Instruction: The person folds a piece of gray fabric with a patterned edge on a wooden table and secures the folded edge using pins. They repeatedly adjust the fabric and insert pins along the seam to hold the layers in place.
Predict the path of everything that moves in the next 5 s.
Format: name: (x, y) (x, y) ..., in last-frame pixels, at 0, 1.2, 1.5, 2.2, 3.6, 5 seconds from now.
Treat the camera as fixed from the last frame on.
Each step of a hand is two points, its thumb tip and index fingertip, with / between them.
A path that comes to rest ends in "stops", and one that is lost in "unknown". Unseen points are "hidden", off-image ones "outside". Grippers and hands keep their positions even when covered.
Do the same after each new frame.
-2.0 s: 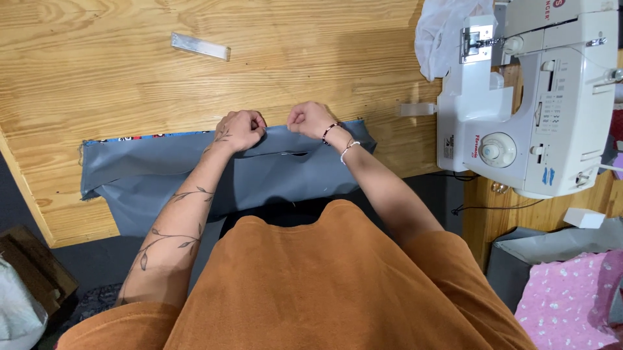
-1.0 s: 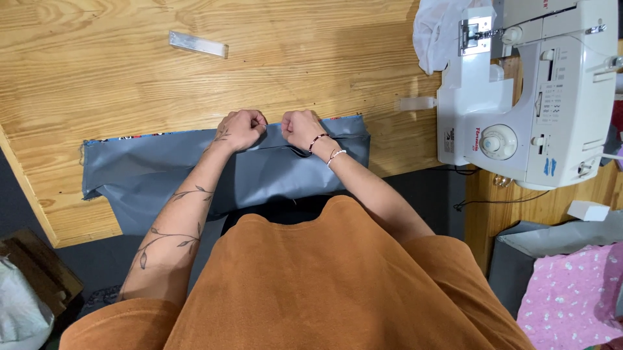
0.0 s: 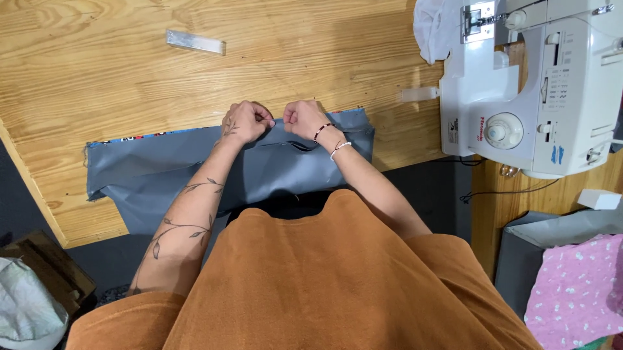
left hand: (269, 122)/(272, 123) (270, 128)/(276, 126) (271, 130)/(277, 126) (150, 146)/(122, 156) (184, 151)/(112, 147) (197, 141)/(116, 146)
right hand: (287, 128)/(286, 124) (281, 129)/(282, 128) (280, 132)/(283, 121) (270, 131)/(270, 124) (267, 157)/(267, 131) (258, 59)/(260, 60)

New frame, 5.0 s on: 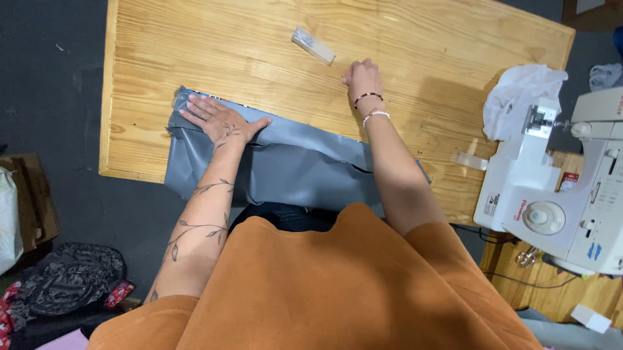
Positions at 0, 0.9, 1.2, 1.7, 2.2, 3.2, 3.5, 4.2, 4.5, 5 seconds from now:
left hand: (273, 121)/(203, 96) (268, 121)/(202, 96) (269, 121)/(202, 95) (268, 119)/(202, 95) (258, 119)/(206, 96) (262, 115)/(263, 113) (262, 112)/(266, 113) (264, 117)/(268, 118) (262, 112)/(267, 111) (248, 92)/(252, 93)
right hand: (349, 76)/(351, 78) (311, 103)/(308, 103) (278, 118)/(278, 116) (278, 124)/(277, 120) (277, 123)/(278, 120) (278, 119)/(277, 117) (278, 120)/(276, 118) (271, 123)/(283, 112) (276, 116)/(277, 106) (366, 126)/(367, 121)

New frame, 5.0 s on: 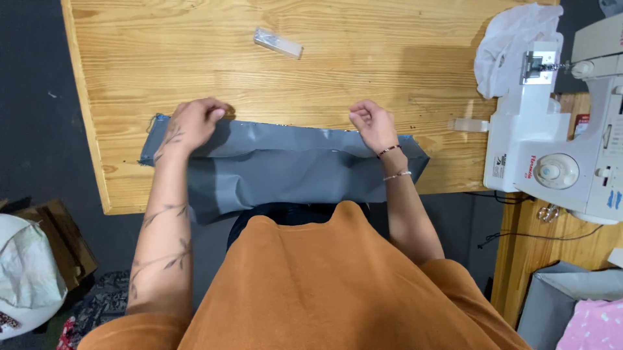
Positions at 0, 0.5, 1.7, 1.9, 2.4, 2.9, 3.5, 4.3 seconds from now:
gray fabric with blue ladybug-patterned edge: (282, 165) (282, 166) (333, 211) (344, 256) (338, 285) (394, 268) (343, 279) (351, 320)
left hand: (222, 109)/(227, 108) (163, 163)/(134, 152) (239, 254)/(242, 253) (292, 274)/(296, 275) (397, 292)/(398, 291) (390, 311)/(381, 303) (341, 275)/(341, 263) (370, 300)/(379, 305)
right hand: (350, 116)/(350, 110) (296, 138)/(295, 130) (401, 247)/(401, 247) (422, 261)/(429, 252) (381, 316)/(391, 301) (317, 248)/(317, 244) (387, 311)/(388, 319) (386, 328)/(389, 328)

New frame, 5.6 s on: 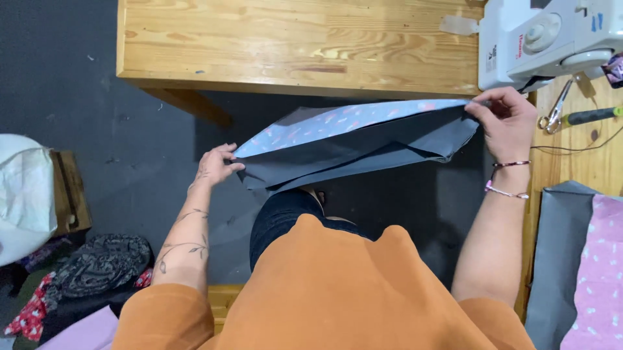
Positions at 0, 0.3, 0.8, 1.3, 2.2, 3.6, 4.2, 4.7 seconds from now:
gray fabric with blue ladybug-patterned edge: (350, 141) (348, 150) (331, 150) (322, 127) (309, 105) (305, 54) (302, 33) (302, 33)
left hand: (244, 167)/(237, 162) (235, 150)/(232, 144) (200, 116)/(199, 110) (179, 89)/(174, 81) (156, 56)/(156, 62) (196, 28)/(193, 28) outside outside
right hand: (467, 103)/(476, 101) (465, 130)/(470, 117) (454, 124)/(455, 120) (465, 109)/(464, 108) (460, 84)/(460, 88) (415, 34)/(422, 37) outside outside

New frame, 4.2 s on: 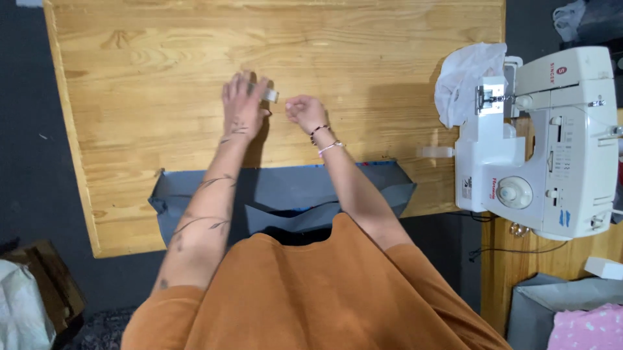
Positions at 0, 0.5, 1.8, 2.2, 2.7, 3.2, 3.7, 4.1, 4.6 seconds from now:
clear plastic pin box: (255, 92) (256, 98) (241, 87) (259, 93) (267, 93) (261, 90) (263, 90) (264, 93) (241, 88)
left hand: (268, 112)/(265, 79) (270, 104)/(274, 101) (250, 96)/(253, 77) (261, 98)/(272, 89) (272, 100)/(276, 84) (265, 98)/(268, 81) (266, 97)/(272, 83) (263, 101)/(272, 89) (272, 114)/(280, 98)
right hand: (286, 105)/(286, 102) (275, 104)/(278, 99) (310, 81)/(311, 78) (290, 96)/(290, 90) (282, 93)/(285, 86) (304, 87)/(307, 83) (294, 91)/(299, 82) (295, 102)/(296, 97) (331, 108)/(334, 97)

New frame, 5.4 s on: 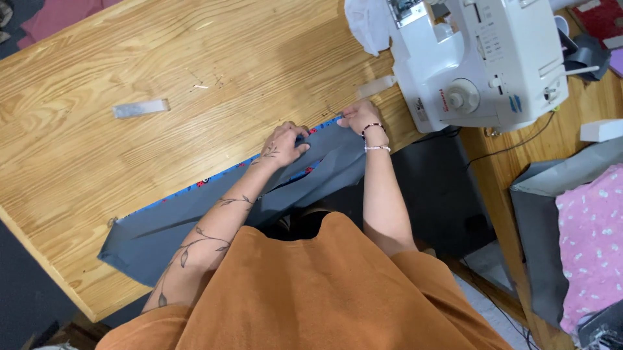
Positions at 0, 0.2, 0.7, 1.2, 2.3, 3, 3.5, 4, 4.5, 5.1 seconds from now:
gray fabric with blue ladybug-patterned edge: (238, 201) (241, 199) (247, 198) (247, 199) (251, 198) (254, 199) (254, 198) stops
left hand: (307, 146)/(307, 136) (331, 133)/(328, 122) (347, 131)/(348, 131) (348, 127)/(348, 126) (358, 128)/(354, 128) (357, 128)/(358, 130) (354, 125)/(355, 127) (362, 122)/(361, 125) (356, 124)/(356, 126) (357, 126)/(358, 124)
right hand: (339, 127)/(343, 116) (346, 126)/(351, 116) (349, 116)/(350, 117) (345, 109)/(359, 101) (359, 127)/(355, 123) (365, 133)/(363, 131) (359, 133)/(360, 124) (362, 128)/(363, 119) (356, 132)/(358, 124) (359, 134)/(358, 129)

